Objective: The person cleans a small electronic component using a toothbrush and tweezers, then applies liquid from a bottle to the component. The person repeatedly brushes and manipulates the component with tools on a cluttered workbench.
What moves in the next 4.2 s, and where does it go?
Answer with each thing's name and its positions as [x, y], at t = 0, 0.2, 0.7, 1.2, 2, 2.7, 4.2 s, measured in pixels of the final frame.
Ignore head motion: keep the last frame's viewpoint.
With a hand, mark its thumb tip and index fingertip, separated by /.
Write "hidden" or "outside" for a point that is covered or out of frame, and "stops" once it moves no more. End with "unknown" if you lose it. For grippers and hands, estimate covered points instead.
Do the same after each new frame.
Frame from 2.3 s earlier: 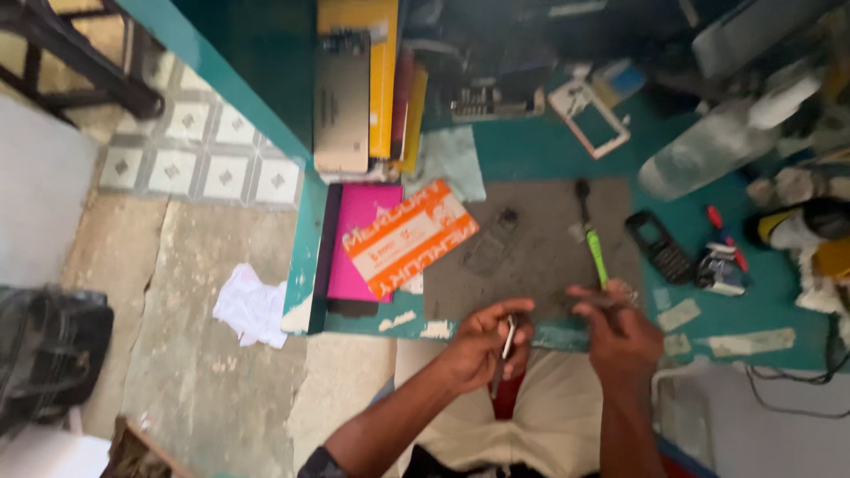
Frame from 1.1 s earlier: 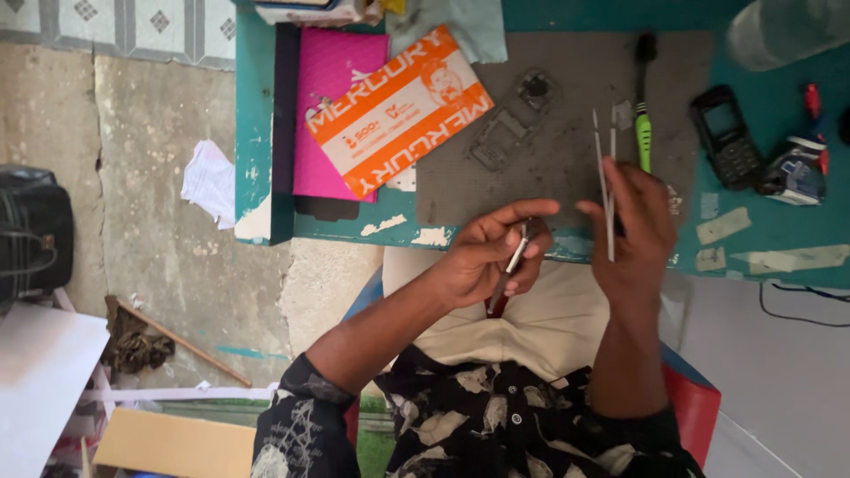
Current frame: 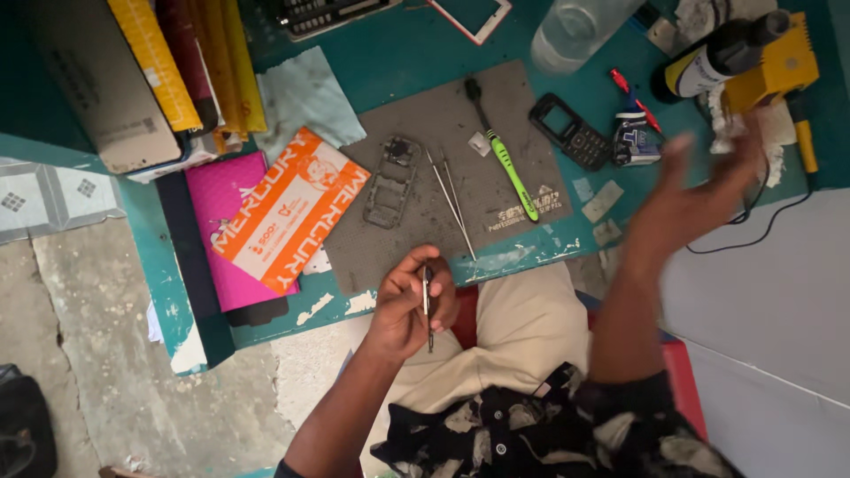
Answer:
small phone circuit board with screen: [428, 303] [433, 302] [440, 298] [449, 296] [461, 297] stops
dark bottle with yellow label: [717, 58] [722, 63] [653, 170] [507, 229] [510, 232] [521, 236] [525, 239]
left hand: [414, 286]/[436, 250] [418, 281]/[437, 249] [428, 273]/[441, 249] [442, 270]/[448, 246] [455, 277]/[452, 249] stops
right hand: [672, 119]/[759, 90] [689, 71]/[843, 4] [612, 164]/[691, 122] [507, 238]/[513, 218] [511, 221]/[498, 222] [516, 231]/[489, 230] [508, 230]/[488, 236]

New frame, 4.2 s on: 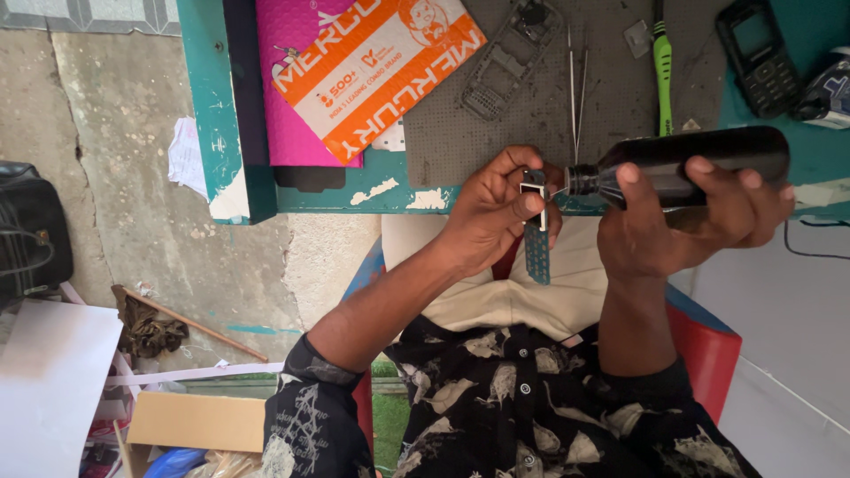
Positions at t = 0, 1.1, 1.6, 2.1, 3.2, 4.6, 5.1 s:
dark bottle with yellow label: [687, 167] outside outside outside outside stops
left hand: [538, 198]/[544, 163] [521, 192]/[546, 154] [533, 194]/[549, 153] [528, 195]/[552, 160] [530, 197]/[551, 163] [542, 198]/[558, 166] [543, 199]/[561, 167]
right hand: [630, 156]/[611, 154] outside outside outside outside outside outside

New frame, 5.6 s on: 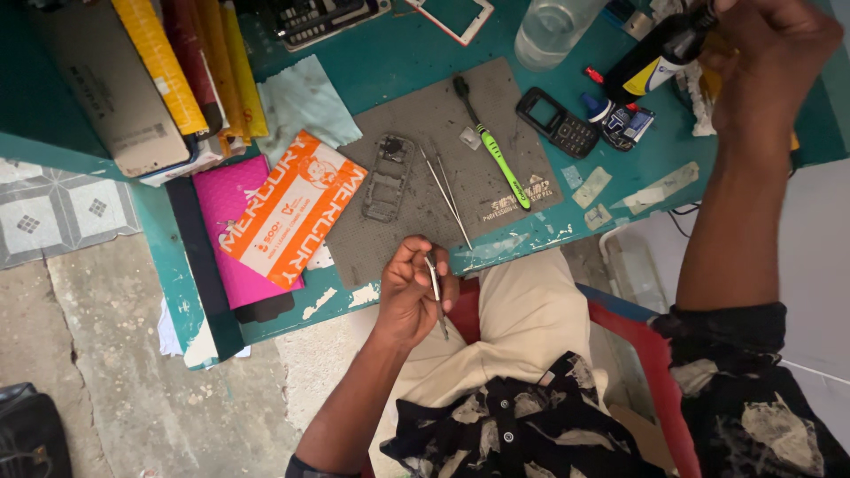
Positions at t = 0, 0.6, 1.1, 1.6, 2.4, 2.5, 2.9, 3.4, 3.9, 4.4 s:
small phone circuit board with screen: [436, 291] [443, 288] [444, 290] [445, 292] [445, 292] [446, 290] stops
metal tweezers: [448, 198] [448, 198] [448, 198] [448, 198] [448, 198] [448, 198] [448, 198] [448, 198] [471, 197] [548, 207]
dark bottle with yellow label: [655, 58] [654, 69] [646, 75] [654, 61] [655, 64] [654, 62] [655, 62] [655, 69] stops
left hand: [433, 265]/[432, 238] [438, 261]/[439, 233] [437, 265]/[439, 239] [441, 266]/[437, 240] [434, 268]/[440, 240] [436, 266]/[440, 240] [439, 266]/[440, 240] [448, 269]/[449, 237] stops
right hand: outside outside [691, 17]/outside [674, 14]/outside [676, 23]/outside [677, 24]/outside [679, 39]/outside [621, 115]/[640, 101] [464, 190]/[466, 174] [541, 212]/[524, 196]

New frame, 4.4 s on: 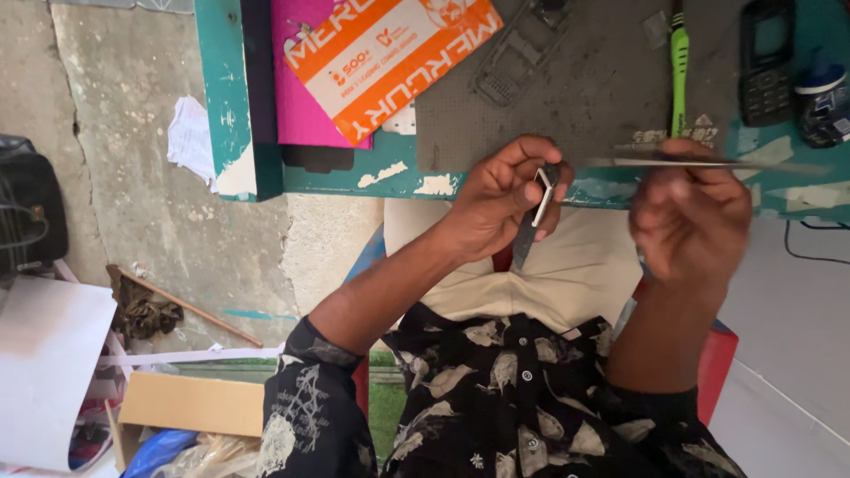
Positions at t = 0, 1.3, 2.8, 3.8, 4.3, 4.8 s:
small phone circuit board with screen: [534, 216] [539, 212] [545, 211] [543, 214] [548, 208] [552, 209]
metal tweezers: [697, 163] [636, 273] [686, 240] [612, 64] stops
green and black toothbrush: [679, 60] [679, 60] [679, 60] [730, 41] [607, 244] [598, 251]
left hand: [536, 183]/[561, 158] [546, 190]/[562, 163] [547, 189]/[554, 154] [546, 186]/[555, 153] [548, 182]/[555, 150] [556, 186]/[554, 152]
right hand: [682, 166]/[669, 138] [598, 246]/[624, 234] [647, 213]/[664, 198] [724, 69]/[742, 17] [595, 241]/[604, 206] [580, 238]/[588, 204]

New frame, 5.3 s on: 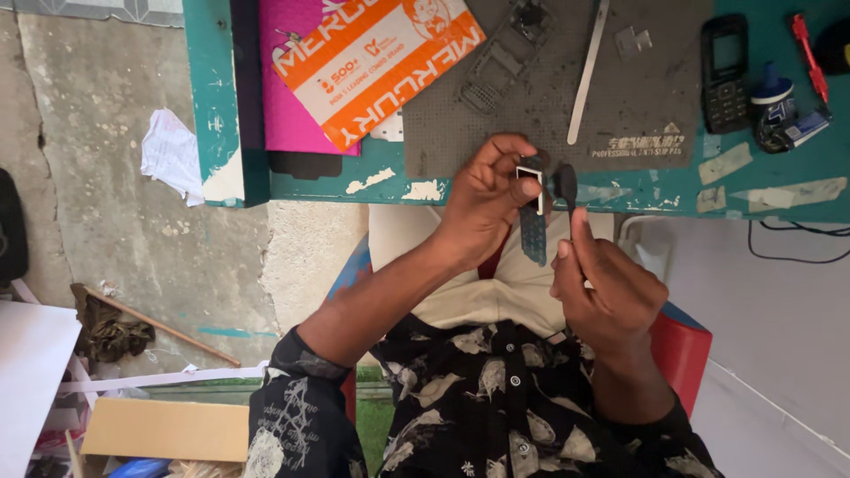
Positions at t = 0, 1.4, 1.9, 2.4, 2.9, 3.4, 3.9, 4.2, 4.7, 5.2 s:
small phone circuit board with screen: [533, 208] [535, 213] [530, 215] [517, 219] [513, 219] [514, 219] [514, 221] [513, 219] [508, 206] [508, 203]
green and black toothbrush: [582, 252] [574, 251] [593, 253] [581, 226] [583, 222] [610, 239] [592, 224] [589, 232] [588, 218] [587, 212]
left hand: [537, 184]/[531, 152] [543, 191]/[538, 154] [537, 193]/[535, 157] [528, 165]/[551, 157] [529, 162]/[557, 157] [534, 169]/[555, 166] [535, 163]/[560, 160] [530, 166]/[551, 161] [531, 150]/[548, 150] [530, 147]/[547, 149]
right hand: [562, 240]/[573, 208] [556, 238]/[568, 206] [581, 244]/[591, 214] [570, 222]/[570, 194] [566, 216]/[564, 194] [582, 231]/[581, 207] [581, 213]/[577, 192] [575, 216]/[568, 202] [580, 210]/[570, 189] [577, 209]/[567, 186]

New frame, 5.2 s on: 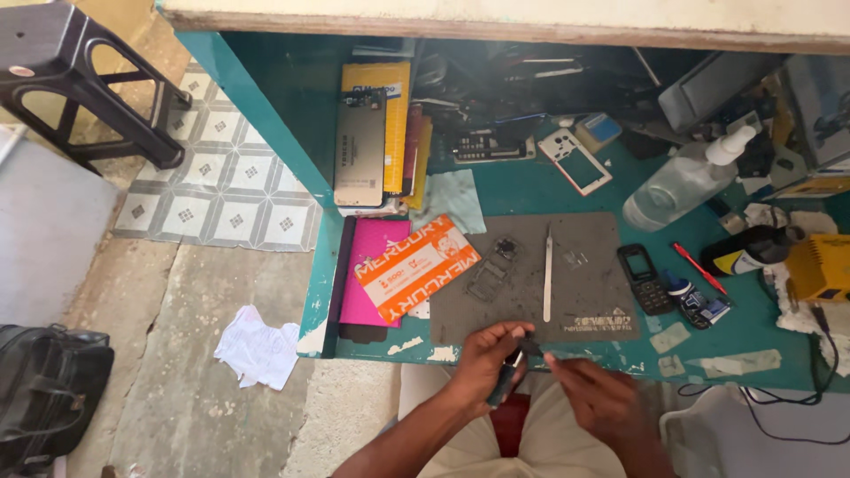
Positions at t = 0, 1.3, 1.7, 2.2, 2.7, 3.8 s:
green and black toothbrush: [568, 381] [585, 396] [583, 391] [573, 388] stops
right hand: [565, 382]/[549, 359] [559, 397]/[550, 367] [564, 378]/[561, 343] [554, 357]/[552, 331] stops

